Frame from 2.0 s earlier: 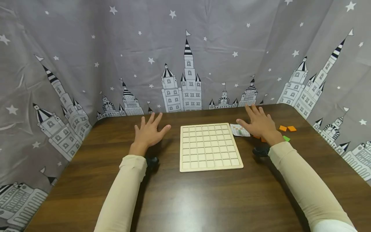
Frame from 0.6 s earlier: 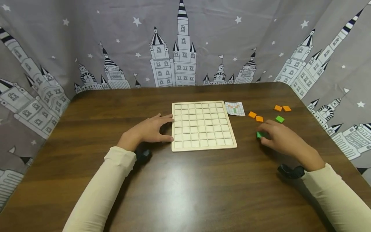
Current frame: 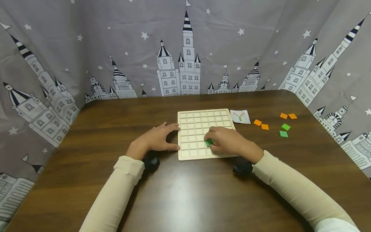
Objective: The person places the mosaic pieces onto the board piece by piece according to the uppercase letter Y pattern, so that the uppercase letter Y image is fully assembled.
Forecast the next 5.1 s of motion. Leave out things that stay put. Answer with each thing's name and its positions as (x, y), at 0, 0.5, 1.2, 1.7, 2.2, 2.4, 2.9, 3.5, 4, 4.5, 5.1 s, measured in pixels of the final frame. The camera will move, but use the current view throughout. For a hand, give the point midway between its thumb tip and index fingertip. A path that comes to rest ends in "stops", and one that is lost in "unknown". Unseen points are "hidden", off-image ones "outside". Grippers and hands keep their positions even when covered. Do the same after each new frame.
green square tile: (283, 134) (283, 134) (283, 134) (284, 134) (284, 133) (283, 134) (265, 127) (213, 132) (209, 137) stops
right hand: (201, 143) (200, 144) (201, 144) (251, 128) (276, 134) (274, 134) (256, 127) (205, 132) (200, 136) (200, 136) (196, 130)

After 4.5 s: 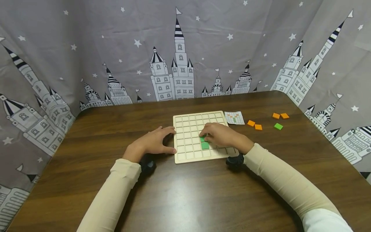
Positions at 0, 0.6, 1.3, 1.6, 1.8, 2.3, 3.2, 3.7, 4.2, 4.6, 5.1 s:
lime green square tile: (279, 126) (279, 126) (279, 126) (279, 126) (277, 126) (268, 123) (204, 130) (202, 133) stops
right hand: (195, 138) (191, 132) (248, 122) (271, 124) (271, 125) (260, 123) (196, 129) (193, 133) (194, 133) (207, 125) (244, 122)

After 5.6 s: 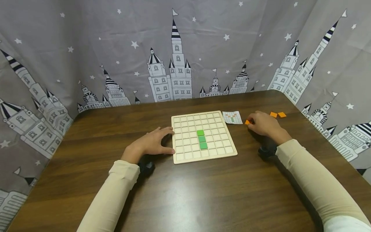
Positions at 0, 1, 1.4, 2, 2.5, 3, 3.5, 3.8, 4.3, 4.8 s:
orange square tile: (248, 122) (201, 117) (184, 122) (183, 124) stops
orange square tile: (256, 127) (256, 127) (256, 127) (256, 127) (256, 127) (256, 127) (257, 128) (257, 129) (255, 129) (234, 122)
right hand: (241, 123) (193, 120) (176, 123) (176, 124) (176, 124) (184, 117) (236, 121) (249, 129) (249, 130) (227, 124)

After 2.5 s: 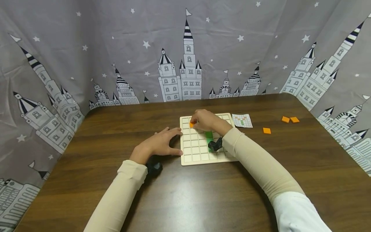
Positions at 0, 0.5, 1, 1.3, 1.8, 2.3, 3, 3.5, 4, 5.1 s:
orange square tile: (267, 130) (267, 130) (268, 132) (269, 133) (267, 133) (244, 125) (203, 127) (202, 130) stops
right hand: (184, 125) (193, 118) (247, 124) (260, 133) (259, 134) (237, 126) (196, 128) (194, 131) (195, 132) (275, 116)

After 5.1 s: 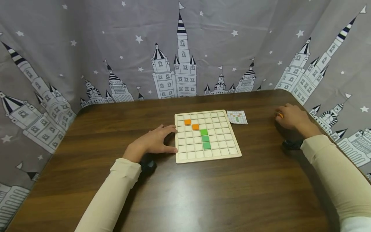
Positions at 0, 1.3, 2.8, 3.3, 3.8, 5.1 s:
orange square tile: (281, 115) (225, 115) (210, 126) stops
orange square tile: (289, 118) (289, 118) (289, 118) (282, 118) (274, 118) (215, 120)
right hand: (268, 113) (218, 116) (233, 115) (273, 118) (268, 121) (212, 121)

